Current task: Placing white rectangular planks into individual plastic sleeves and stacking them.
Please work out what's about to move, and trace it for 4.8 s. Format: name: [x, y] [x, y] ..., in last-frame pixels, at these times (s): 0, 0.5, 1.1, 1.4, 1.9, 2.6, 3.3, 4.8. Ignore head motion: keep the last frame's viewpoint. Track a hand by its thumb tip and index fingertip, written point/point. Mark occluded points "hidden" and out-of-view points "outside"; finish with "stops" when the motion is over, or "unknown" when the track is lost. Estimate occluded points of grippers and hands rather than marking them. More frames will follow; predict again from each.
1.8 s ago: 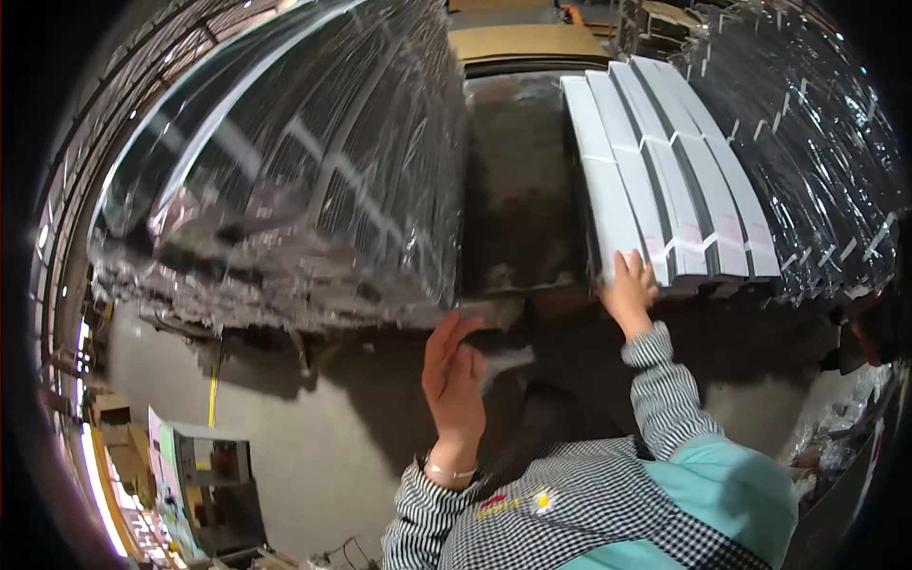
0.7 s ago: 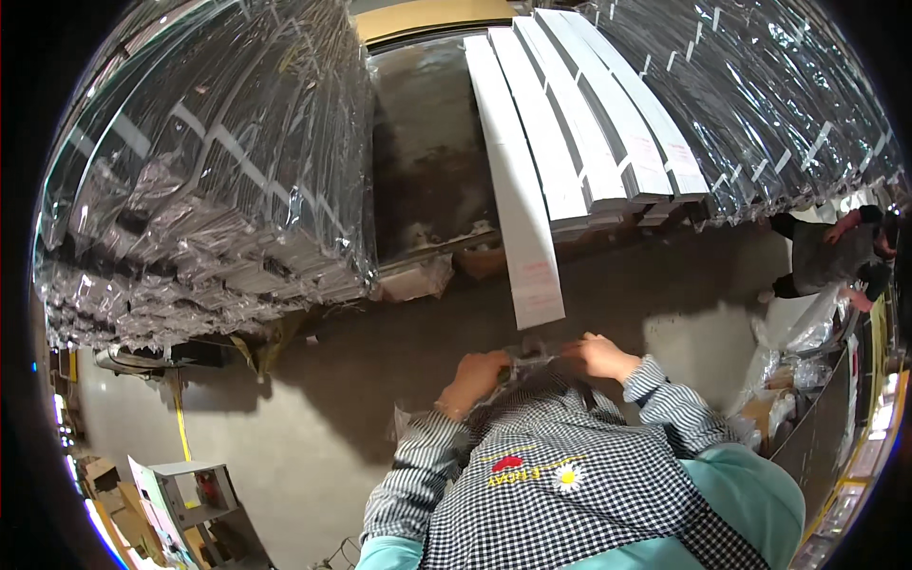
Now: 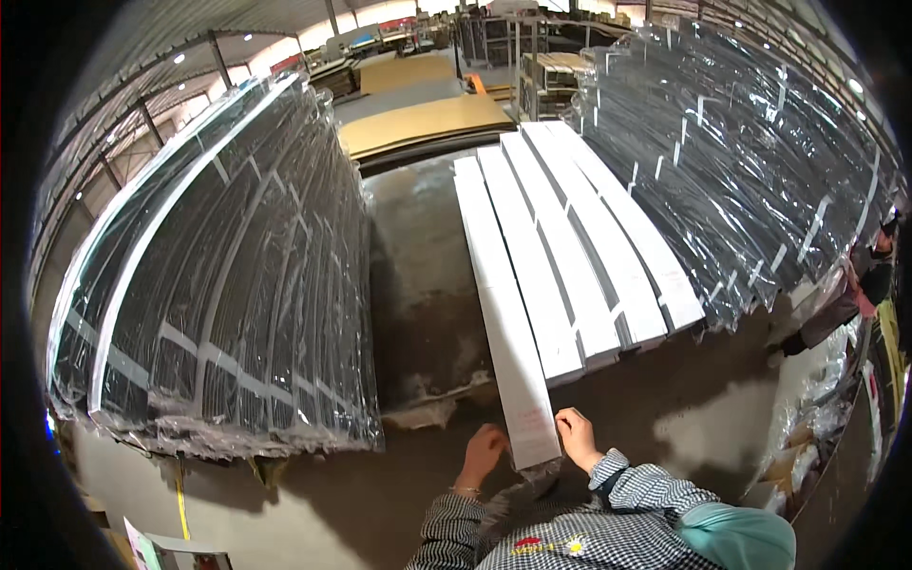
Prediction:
white plank bundle: [504, 306] [505, 317] [502, 312] [496, 260] [547, 430] [627, 361] [313, 186] [185, 218]
clear plastic sleeve: [530, 482] [548, 457] [539, 431] [552, 458] [548, 446] [634, 387] [314, 207] [185, 218]
left hand: [505, 442]/[506, 439] [500, 407]/[500, 404] [487, 394]/[492, 388] [512, 451]/[506, 435] [497, 484]/[483, 461] unknown
right hand: [561, 420]/[560, 417] [561, 395]/[561, 393] [555, 373]/[550, 380] [569, 413]/[560, 401] [561, 437]/[557, 425] [512, 511]/[502, 485] [250, 28]/[247, 47] [307, 216]/[294, 224]

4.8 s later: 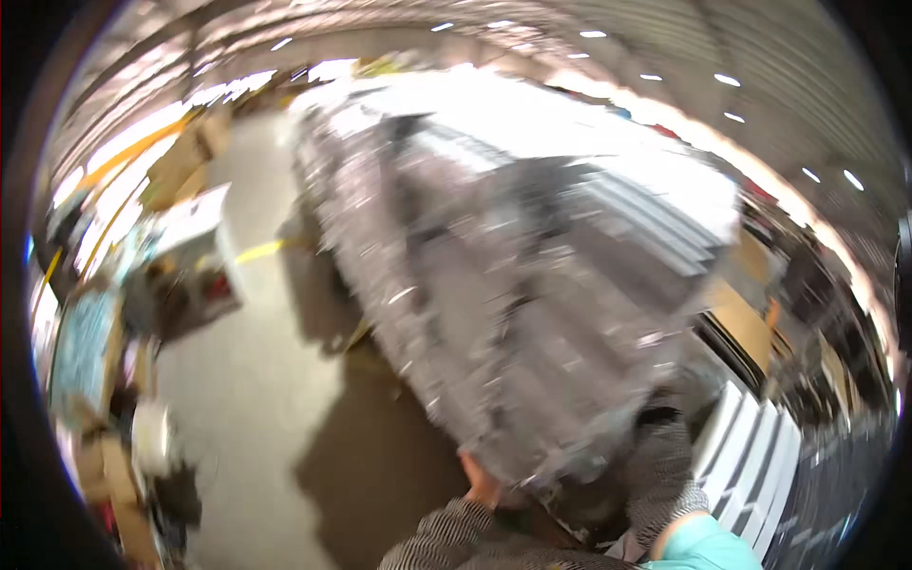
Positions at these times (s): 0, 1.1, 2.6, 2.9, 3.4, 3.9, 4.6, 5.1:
left hand: [485, 441]/[507, 432] [505, 499]/[501, 508] unknown
right hand: [694, 333]/[675, 318] outside outside outside outside unknown

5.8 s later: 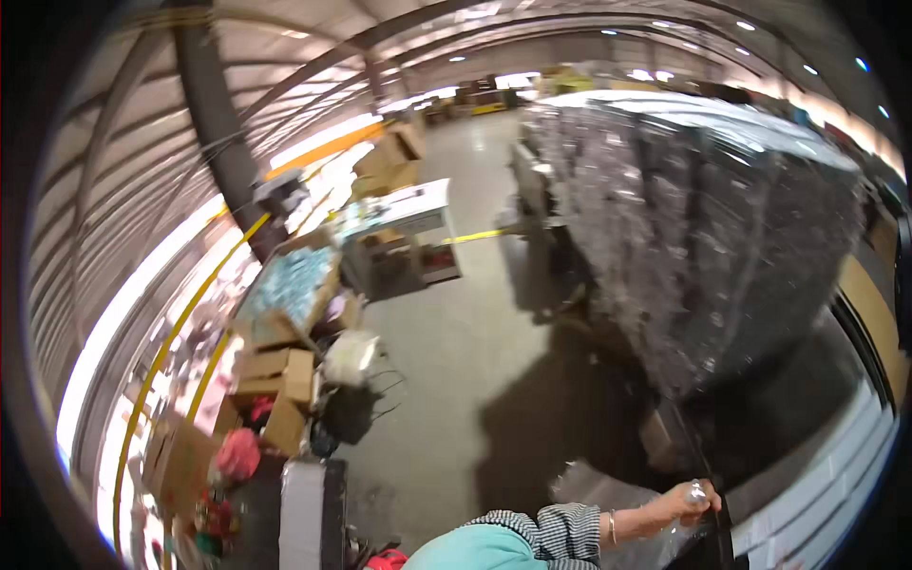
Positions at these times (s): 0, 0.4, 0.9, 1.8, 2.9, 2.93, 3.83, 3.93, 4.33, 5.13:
bunch of clear plastic sleeves: [627, 520] [514, 514] [347, 483] [321, 476] [458, 565] outside outside outside outside outside
white plank bundle: [809, 531] [809, 531] [809, 531] [809, 531] [809, 531] [809, 531] [809, 531] [809, 531] hidden [795, 553]
left hand: [708, 506]/[712, 507] [550, 448]/[574, 456] [378, 438]/[401, 436] [375, 437]/[386, 433] [519, 502]/[512, 513] [545, 514]/[536, 527] outside outside [746, 551]/[748, 551] [734, 561]/outside

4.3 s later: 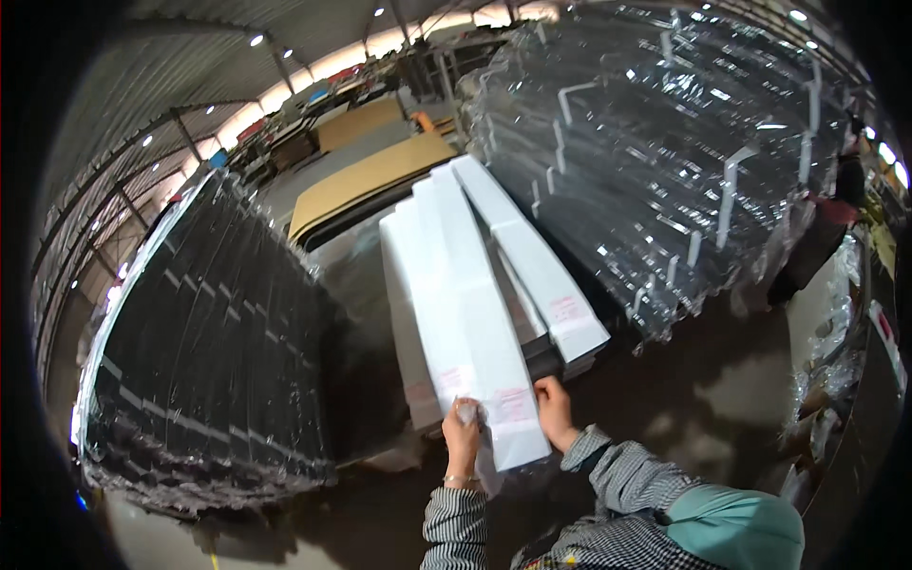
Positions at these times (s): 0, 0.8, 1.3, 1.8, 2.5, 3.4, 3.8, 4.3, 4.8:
bunch of clear plastic sleeves: [499, 463] [510, 486] [485, 513] [476, 566] outside outside [313, 524] [363, 559] outside
white plank bundle: [480, 306] [490, 336] [479, 307] [500, 518] outside [339, 405] [331, 381] [323, 378] [323, 378]
clear plastic sleeve: hidden hidden [525, 489] [499, 533] outside [338, 411] [331, 385] [323, 381] [323, 381]
white plank bundle: [530, 254] [530, 254] [530, 254] [530, 254] [530, 254] [530, 254] [530, 254] [530, 254] [532, 329]
left hand: [471, 411]/[472, 407] [483, 420]/[493, 428] [498, 498]/[493, 478] [464, 542]/[454, 519] [457, 564]/outside [304, 560]/[310, 551] [312, 531]/[313, 528] [330, 539]/[336, 528] [360, 541]/[362, 519]
right hand: [539, 393]/[538, 390] [549, 395]/[540, 397] [542, 456]/[534, 449] [511, 503]/[501, 498] [498, 555]/[505, 520] [337, 385]/[342, 373] [335, 383]/[342, 382] [485, 336]/[490, 305] [524, 481]/[529, 439]

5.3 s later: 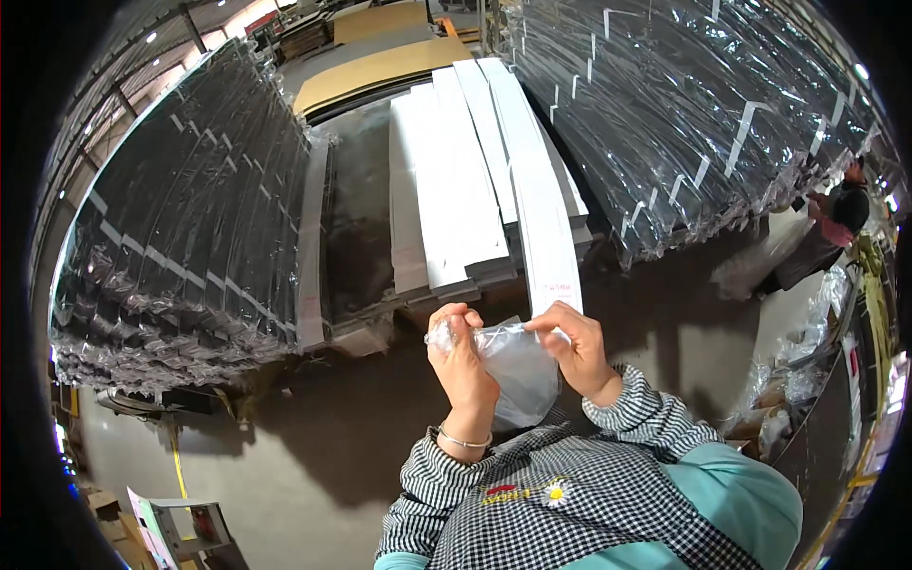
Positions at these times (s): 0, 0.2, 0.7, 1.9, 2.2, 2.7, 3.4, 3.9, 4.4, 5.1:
bunch of clear plastic sleeves: [513, 370] [528, 340] [546, 401] [517, 344] [520, 339] [491, 283] [465, 417] [410, 462] [265, 548] [327, 401]
white plank bundle: [537, 185] [537, 185] [537, 185] [537, 185] [537, 185] [538, 187] [484, 272] [422, 409] [339, 433] [313, 239]
clear plastic sleeve: hidden hidden hidden hidden hidden [542, 303] [497, 397] [428, 428] [287, 467] [312, 243]
left hand: [458, 314]/[464, 310] [496, 305]/[484, 293] [500, 367]/[508, 379] [515, 290]/[519, 289] [515, 307]/[519, 302] [513, 266]/[521, 262] [461, 390]/[455, 360] [398, 431]/[379, 403] [183, 523]/[179, 519] [308, 401]/[317, 396]
right hand: [533, 338]/[538, 335] [567, 310]/[567, 310] [599, 357]/[589, 366] [584, 289]/[583, 286] [579, 283]/[576, 290] [555, 253]/[545, 248] [519, 345]/[507, 334] [450, 372]/[450, 367] [414, 448]/[383, 398] [319, 224]/[331, 215]

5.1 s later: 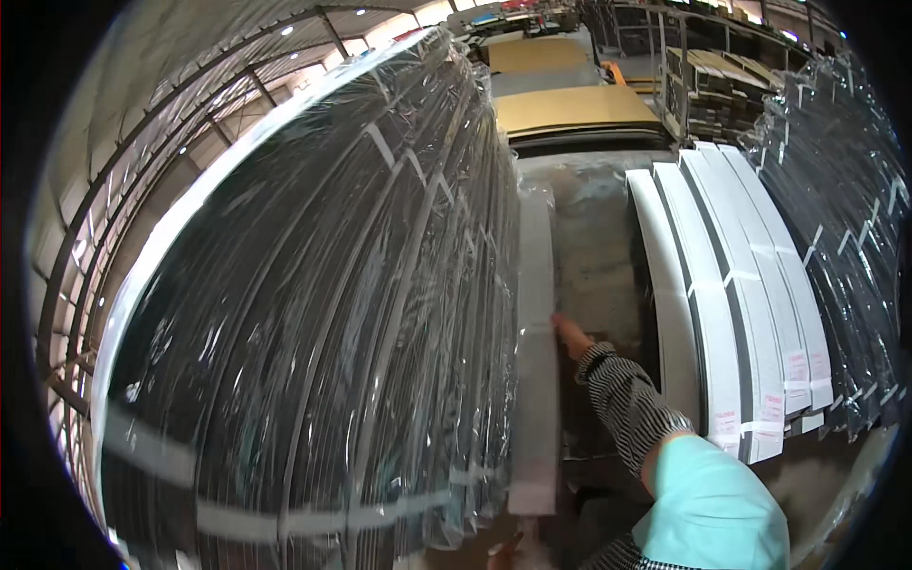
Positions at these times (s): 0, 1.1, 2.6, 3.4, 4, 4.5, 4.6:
bunch of clear plastic sleeves: [524, 549] outside outside [699, 527] [704, 528] hidden hidden
white plank bundle: [747, 292] [765, 394] [772, 401] [772, 401] [757, 429] [709, 475] [677, 536]
left hand: [502, 548]/[509, 537] outside/[635, 561] [702, 554]/[700, 553] [722, 506]/[716, 510] [723, 524]/[728, 515] [663, 565]/[660, 547] [649, 569]/[645, 552]
right hand: [546, 323]/[556, 308] [724, 526]/[745, 498] [756, 531]/[754, 535] [747, 486]/[742, 489] [751, 482]/[745, 475] [705, 519]/[700, 511] [702, 528]/[698, 519]

